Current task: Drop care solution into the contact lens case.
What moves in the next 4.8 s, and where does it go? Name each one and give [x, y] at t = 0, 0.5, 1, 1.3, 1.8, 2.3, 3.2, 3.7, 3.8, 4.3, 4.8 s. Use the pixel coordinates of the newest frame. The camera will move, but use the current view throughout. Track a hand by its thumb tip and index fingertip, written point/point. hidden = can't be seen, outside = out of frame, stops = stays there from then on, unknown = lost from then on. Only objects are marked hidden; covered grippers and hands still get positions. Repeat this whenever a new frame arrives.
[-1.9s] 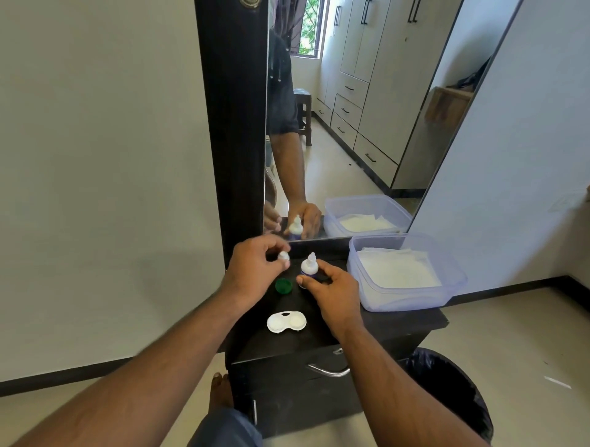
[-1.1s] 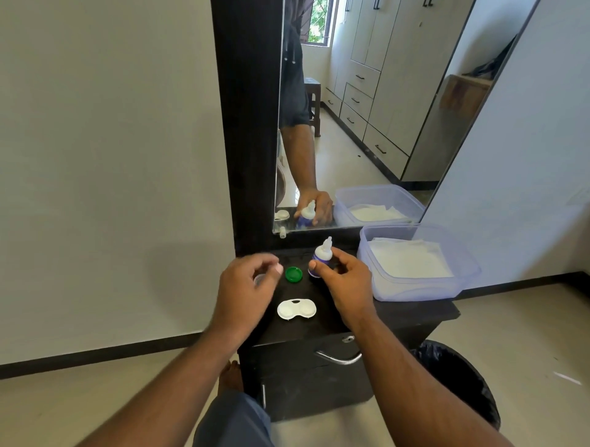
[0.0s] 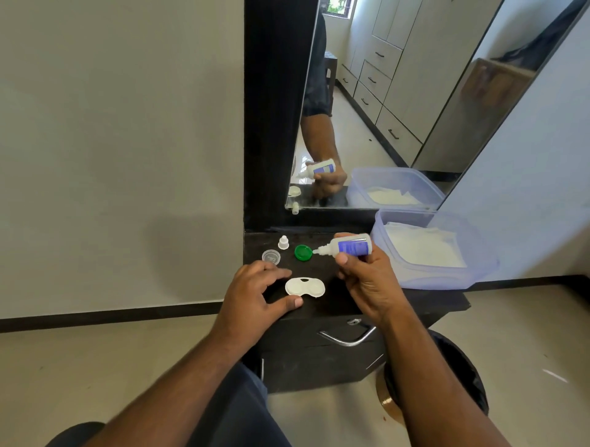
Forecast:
white solution bottle with blue label: [348, 246] [324, 256] [321, 257] [320, 257] [334, 249] [322, 256] [351, 243] [323, 256] stops
right hand: [330, 256]/[333, 240] [310, 267]/[308, 260] [308, 267]/[308, 258] [307, 267]/[307, 257] [322, 260]/[321, 250] [309, 266]/[308, 258] [343, 248]/[337, 243] [310, 266]/[309, 260] stops

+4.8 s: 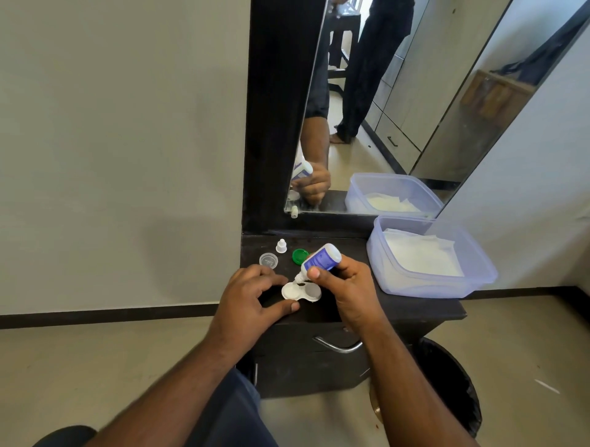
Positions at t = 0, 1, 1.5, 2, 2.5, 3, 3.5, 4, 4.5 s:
white solution bottle with blue label: [320, 261] [335, 260] [334, 262] [348, 254] [335, 263] [336, 264] [344, 259] [337, 262] [343, 261]
right hand: [307, 273]/[306, 264] [325, 267]/[322, 259] [323, 268]/[321, 260] [336, 258]/[334, 251] [322, 271]/[321, 265] [322, 272]/[323, 263] [330, 266]/[330, 260] [323, 270]/[323, 263] [329, 269]/[331, 262]

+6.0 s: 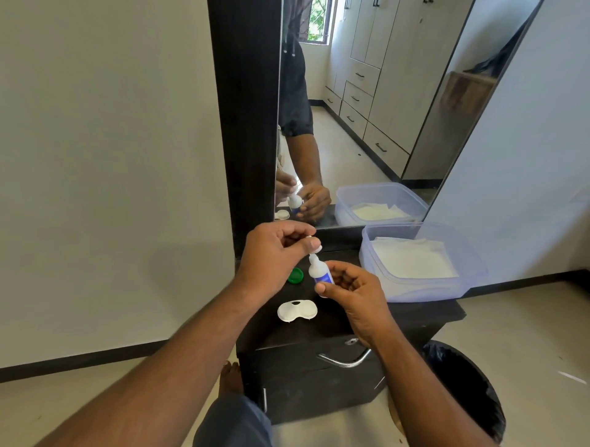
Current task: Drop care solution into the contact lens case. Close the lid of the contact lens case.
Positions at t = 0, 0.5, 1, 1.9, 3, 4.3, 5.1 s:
white solution bottle with blue label: [321, 274] [322, 276] [328, 274] [335, 271] [330, 275] [328, 264] [328, 266]
small white bottle cap: [314, 245] [314, 256] [321, 250] [334, 247] stops
clear lens case lid: hidden hidden hidden hidden hidden [265, 282] [279, 302]
left hand: [315, 238]/[314, 224] [313, 251]/[320, 239] [327, 253]/[314, 216] [337, 252]/[338, 241] [336, 254]/[338, 242] [273, 291]/[273, 270] [292, 307]/[286, 293]
right hand: [317, 287]/[320, 263] [319, 284]/[321, 263] [326, 277]/[326, 259] [336, 273]/[328, 256] [325, 281]/[320, 264] [317, 276]/[334, 250] [306, 318]/[303, 286]

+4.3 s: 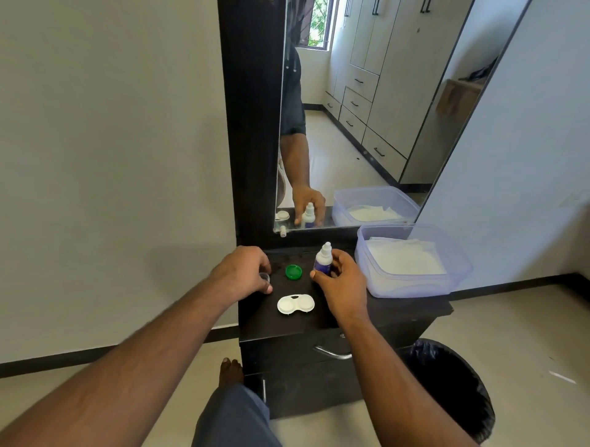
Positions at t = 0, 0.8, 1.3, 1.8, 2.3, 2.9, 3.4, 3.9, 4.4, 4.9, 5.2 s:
clear lens case lid: [265, 277] [278, 292] [285, 301] stops
left hand: [272, 287]/[272, 267] [290, 300]/[284, 287] [293, 310]/[288, 286] [294, 316]/[285, 297] [295, 315]/[279, 309] [287, 313]/[292, 292] [291, 314]/[290, 294] [292, 316]/[290, 298] [283, 311]/[286, 286] [292, 314]/[286, 289] [294, 312]/[289, 292]
right hand: [314, 272]/[330, 249] [303, 311]/[300, 282] [300, 312]/[296, 292] stops

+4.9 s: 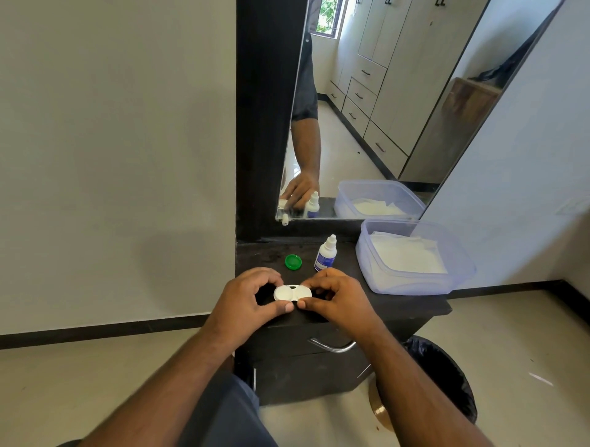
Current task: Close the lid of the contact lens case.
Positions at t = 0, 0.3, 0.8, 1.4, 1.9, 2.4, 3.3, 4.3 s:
clear lens case lid: [283, 293] [283, 293] [282, 294] [265, 293] stops
green lens case lid: [293, 262] [293, 262] [293, 262] [296, 277] [298, 282] [284, 293] stops
white contact lens case: [293, 293] [293, 293] [291, 294] [275, 294] stops
left hand: [291, 304]/[286, 279] [294, 302]/[289, 282] [291, 303]/[288, 282] [275, 303]/[273, 284] [275, 303]/[272, 284] stops
right hand: [299, 301]/[297, 283] [299, 301]/[296, 283] [298, 302]/[296, 283] [296, 289]/[296, 281] [299, 284]/[297, 269] [289, 302]/[284, 284] [285, 307]/[281, 274] [284, 300]/[283, 275]

